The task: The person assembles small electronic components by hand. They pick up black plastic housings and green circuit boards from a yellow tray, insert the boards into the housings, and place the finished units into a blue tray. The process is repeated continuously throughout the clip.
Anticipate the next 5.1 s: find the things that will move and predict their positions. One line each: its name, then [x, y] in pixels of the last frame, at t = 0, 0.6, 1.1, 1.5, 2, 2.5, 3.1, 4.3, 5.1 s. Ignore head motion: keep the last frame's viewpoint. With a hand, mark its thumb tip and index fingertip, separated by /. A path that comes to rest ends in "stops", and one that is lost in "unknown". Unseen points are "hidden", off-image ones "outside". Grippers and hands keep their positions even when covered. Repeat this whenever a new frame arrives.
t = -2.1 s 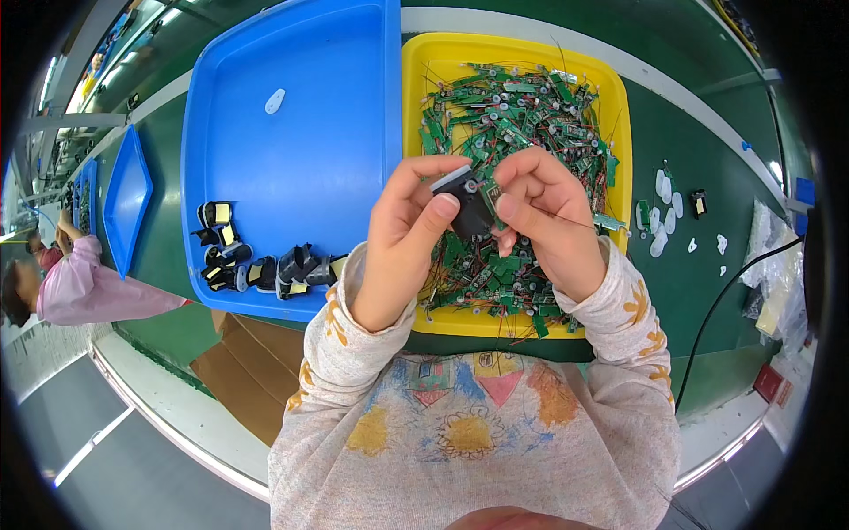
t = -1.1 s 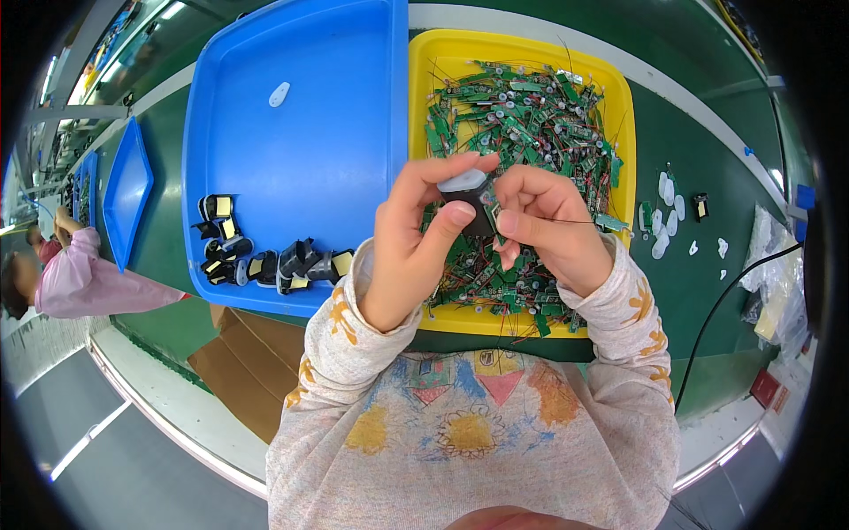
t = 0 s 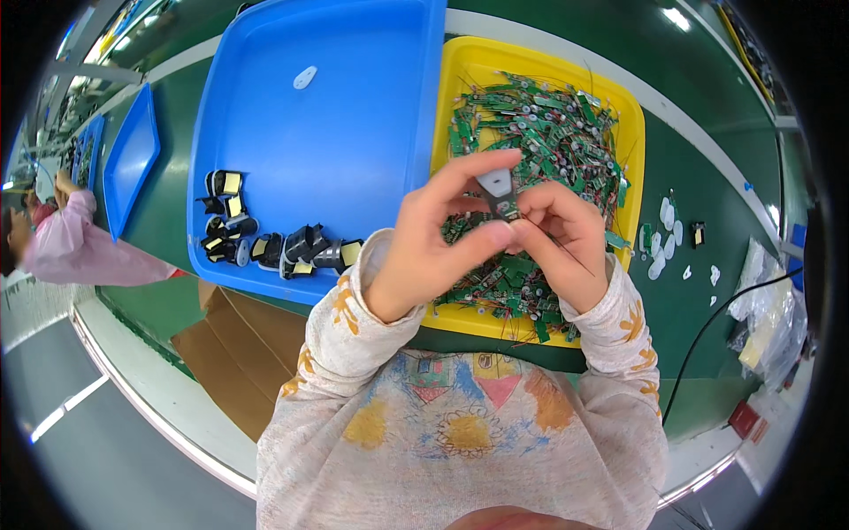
black plastic housing with grey cap: [499, 192] [542, 29] [553, 5] [553, 5] [553, 5] [553, 5] hidden hidden hidden
green circuit board with wires: [508, 211] [575, 60] hidden hidden hidden hidden hidden hidden hidden
black plastic housing with grey cap: hidden hidden hidden [473, 152] [518, 155] [525, 167] [515, 163] [515, 176] [508, 177]
green circuit board with wires: hidden hidden hidden hidden [590, 158] [556, 185] [533, 194] [535, 202] [520, 209]
left hand: [493, 216]/[511, 163] [236, 182]/[218, 174] [261, 196]/[259, 175] [470, 180]/[454, 156] [517, 181]/[506, 159] [513, 201]/[514, 170] [511, 203]/[505, 170] [494, 196]/[503, 179] [493, 205]/[493, 184]
right hand: [512, 227]/[516, 216] [582, 76]/[586, 67] [583, 55]/[583, 42] [551, 102]/[549, 92] [600, 167]/[579, 136] [545, 192]/[557, 175] [535, 206]/[546, 194] [527, 213]/[538, 187] [519, 219]/[529, 194]

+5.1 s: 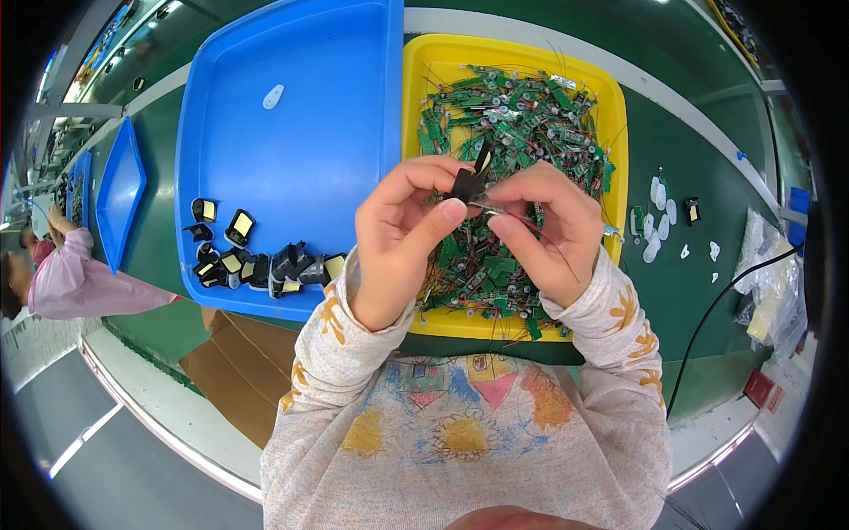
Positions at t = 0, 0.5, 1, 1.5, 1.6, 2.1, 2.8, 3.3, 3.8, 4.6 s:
black plastic housing with grey cap: [472, 178] [444, 174] [465, 184] [470, 187] [472, 187] [465, 184] [455, 214] [555, 0] [527, 7] [527, 7]
green circuit board with wires: [491, 209] [485, 199] [493, 195] [489, 200] [489, 200] [474, 212] [492, 231] hidden hidden hidden
black plastic housing with grey cap: [240, 227] [240, 227] [240, 227] [240, 227] [240, 227] [240, 227] [240, 227] [240, 227] [273, 197] [436, 151]
left hand: [460, 208]/[459, 187] [448, 193]/[423, 146] [467, 202]/[453, 153] [466, 205]/[459, 153] [467, 206]/[464, 155] [461, 213]/[463, 158] [481, 245]/[468, 189] [242, 238]/[227, 225] [291, 215]/[266, 208] [416, 143]/[441, 140]
right hand: [491, 219]/[497, 192] [496, 211]/[495, 187] [499, 202]/[499, 177] [490, 208]/[493, 205] [493, 209]/[497, 209] [481, 225]/[488, 215] [491, 249]/[501, 235] [565, 15]/[569, 10] [589, 88]/[589, 61] [500, 186]/[501, 167]

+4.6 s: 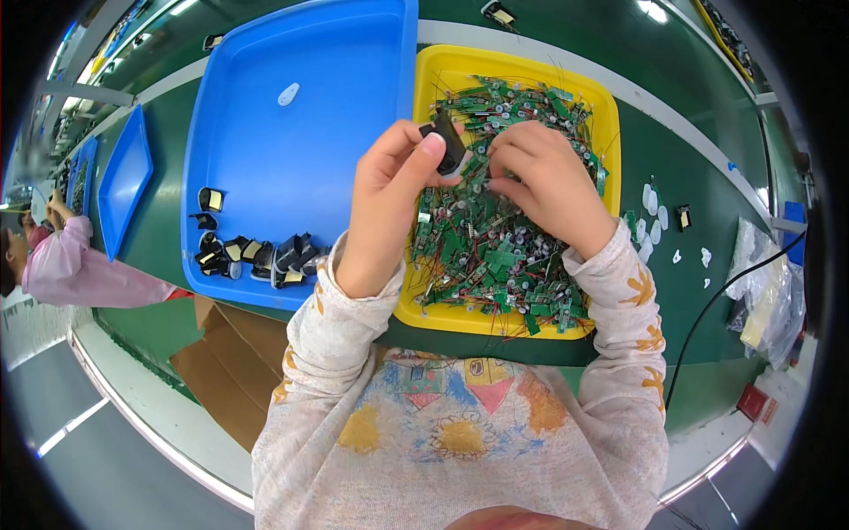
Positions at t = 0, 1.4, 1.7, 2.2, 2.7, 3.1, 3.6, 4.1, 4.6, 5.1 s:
black plastic housing with grey cap: [446, 146] [487, 171] [490, 176] [480, 168] [483, 170] [487, 167] [486, 174] [494, 171] [487, 177] [476, 176]
green circuit board with wires: hidden [507, 194] [508, 201] [502, 198] [498, 205] [493, 202] [494, 217] [496, 205] [490, 215] [504, 193]
left hand: [429, 136]/[450, 137] [489, 210]/[479, 172] [492, 218]/[485, 180] [487, 212]/[472, 178] [488, 210]/[476, 182] [479, 202]/[472, 177] [464, 195]/[470, 183] [472, 194]/[484, 175] [474, 204]/[476, 184] [489, 226]/[467, 181]
right hand: [501, 186]/[503, 167] [531, 203]/[521, 182] [528, 203]/[519, 181] [529, 207]/[518, 184] [531, 221]/[514, 192] [520, 220]/[507, 198] [496, 222]/[494, 203] [496, 215]/[503, 193] [489, 227]/[493, 204] [503, 211]/[503, 184]

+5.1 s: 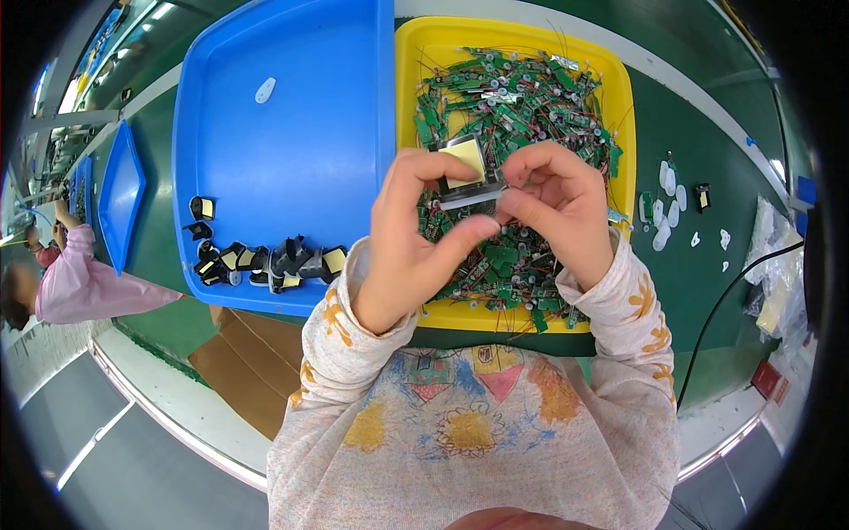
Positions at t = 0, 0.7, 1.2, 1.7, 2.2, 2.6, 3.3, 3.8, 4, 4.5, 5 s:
black plastic housing with grey cap: [466, 172] [467, 183] [472, 183] [479, 180] [483, 198] [549, 81] outside stops
green circuit board with wires: [501, 185] [494, 192] [492, 196] [483, 205] [492, 220] [575, 114] hidden hidden hidden hidden hidden
black plastic housing with grey cap: [334, 260] [334, 260] hidden hidden hidden hidden [319, 229] [314, 232] [311, 233] [304, 236] [304, 236]
left hand: [486, 223]/[458, 175] [475, 200]/[456, 143] [480, 208]/[460, 148] [486, 213]/[476, 146] [474, 224]/[470, 166] [423, 257]/[407, 188] [336, 255]/[317, 230] [381, 13]/[381, 4] outside unknown
right hand: [502, 207]/[500, 175] [504, 194]/[504, 181] [500, 204]/[498, 188] [491, 218]/[501, 211] [498, 231]/[500, 215] [588, 127]/[586, 111] [595, 23]/[591, 8] [217, 286]/[201, 248] [232, 311]/[238, 288] [323, 240]/[318, 219] outside

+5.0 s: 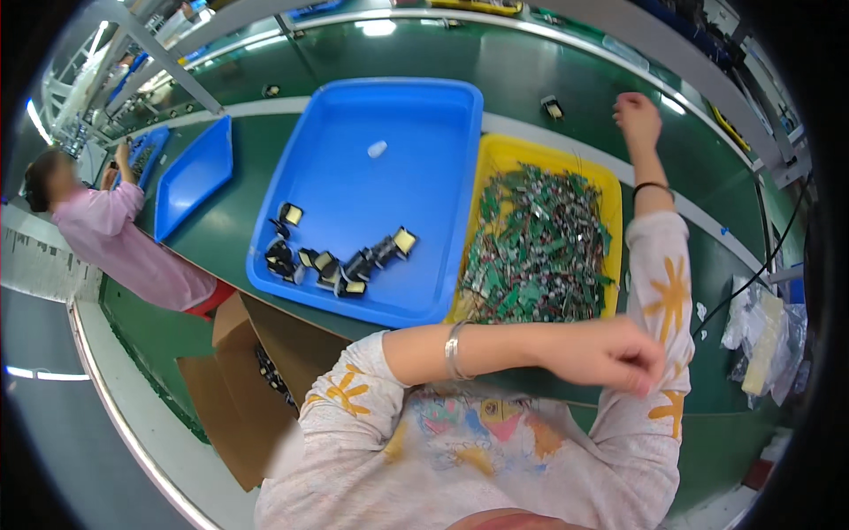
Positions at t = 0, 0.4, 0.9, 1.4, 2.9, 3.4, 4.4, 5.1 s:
black plastic housing with grey cap: [403, 241] [403, 241] [414, 206] [544, 176] [535, 192] [540, 189] [544, 194] [527, 201]
green circuit board with wires: hidden hidden hidden [552, 248] [553, 229] [555, 235] [536, 243] [536, 237]
left hand: [643, 400]/[631, 392] [561, 395]/[570, 368] [402, 225]/[396, 215] [521, 190]/[528, 189] [533, 239]/[526, 213] [529, 228]/[523, 211] [525, 232]/[522, 217] [523, 249]/[503, 231]
right hand: [622, 98]/[619, 100] [682, 141]/[675, 135] [599, 250]/[600, 236] [569, 241]/[568, 232] [539, 232]/[548, 219] [537, 232]/[551, 222] [531, 248]/[536, 235] [535, 249]/[533, 235]

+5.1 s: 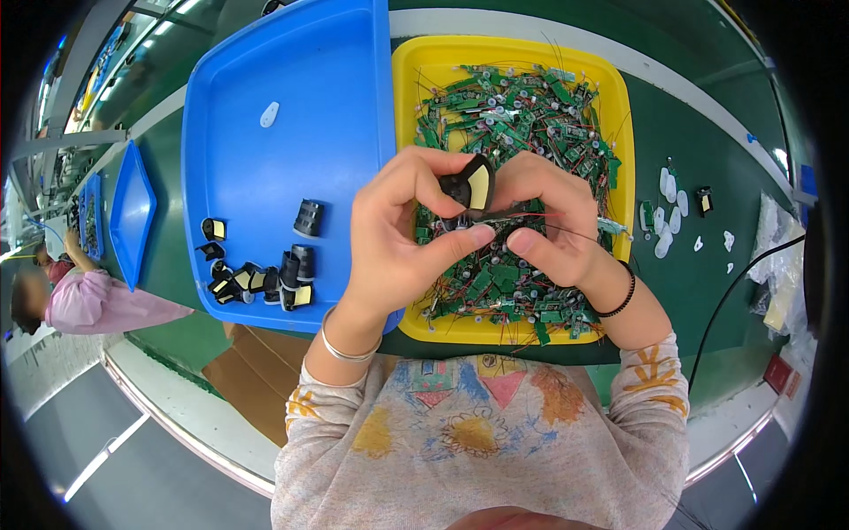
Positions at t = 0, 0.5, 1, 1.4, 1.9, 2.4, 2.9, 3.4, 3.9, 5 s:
black plastic housing with grey cap: [471, 184] [469, 167] [466, 169] [481, 169] [475, 169] [470, 170] [467, 174] [491, 154] [539, 4] outside
green circuit board with wires: [504, 216] [491, 196] [493, 183] [502, 177] [492, 183] [479, 198] [476, 199] [522, 157] hidden hidden
black plastic housing with grey cap: [309, 219] [309, 219] [309, 219] [309, 219] [309, 219] [309, 219] [309, 219] [309, 219] [319, 211] [432, 140]
left hand: [485, 236]/[447, 219] [477, 205]/[452, 171] [459, 177]/[445, 129] [490, 195]/[460, 138] [484, 199]/[458, 139] [470, 202]/[463, 146] [459, 204]/[462, 153] [451, 187]/[427, 125] [337, 223]/[308, 203] [433, 157]/[425, 122]
right hand: [502, 238]/[499, 210] [496, 198]/[498, 183] [502, 186]/[499, 173] [507, 186]/[509, 169] [495, 196]/[495, 187] [481, 211]/[496, 201] [481, 214]/[493, 200] [525, 167]/[522, 145] [552, 15]/[554, 9] [523, 169]/[542, 146]

